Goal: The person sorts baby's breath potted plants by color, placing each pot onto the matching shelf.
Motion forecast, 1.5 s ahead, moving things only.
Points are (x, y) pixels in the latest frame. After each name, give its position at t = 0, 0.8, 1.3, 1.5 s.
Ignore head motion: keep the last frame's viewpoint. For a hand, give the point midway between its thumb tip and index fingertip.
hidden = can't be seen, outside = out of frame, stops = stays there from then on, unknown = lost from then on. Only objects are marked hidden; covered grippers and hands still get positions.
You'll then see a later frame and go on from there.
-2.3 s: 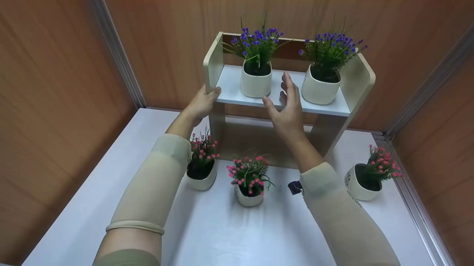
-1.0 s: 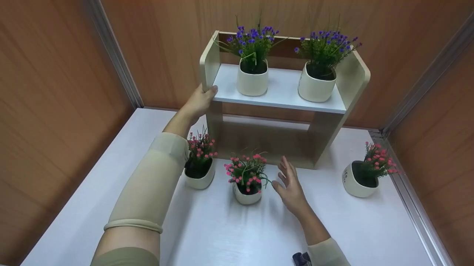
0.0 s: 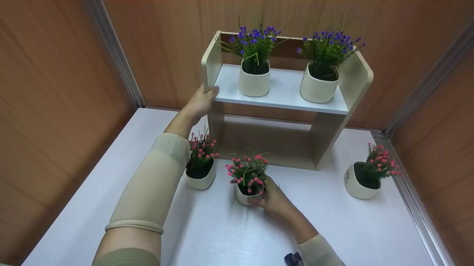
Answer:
pink flowers with long leaves in white pot: (249, 182) (256, 175) (280, 156) (292, 151)
right hand: (247, 185) (254, 179) (278, 161) (288, 156)

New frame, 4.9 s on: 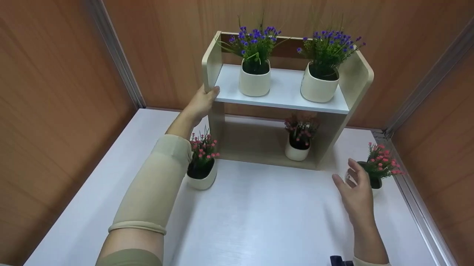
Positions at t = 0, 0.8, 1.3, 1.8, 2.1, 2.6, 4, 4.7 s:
pink flowers in white pot: (370, 172) (370, 172) (367, 173) (368, 172) (368, 171) (368, 169) (305, 168) (270, 158)
right hand: (340, 167) (377, 186) (368, 181) (367, 181) (367, 181) (366, 178) (305, 179) (271, 166)

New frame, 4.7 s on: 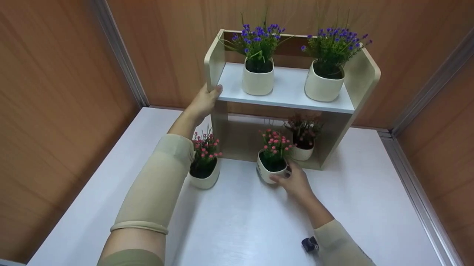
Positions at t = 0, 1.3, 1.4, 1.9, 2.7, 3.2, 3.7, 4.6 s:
pink flowers in white pot: (273, 158) (268, 135) stops
left hand: (216, 81) (216, 82) (215, 82) (215, 81) (197, 113) (163, 184) (182, 186) (200, 174)
right hand: (274, 166) (267, 140) (267, 140) (266, 140) (285, 140) (353, 100) (354, 89) (348, 94)

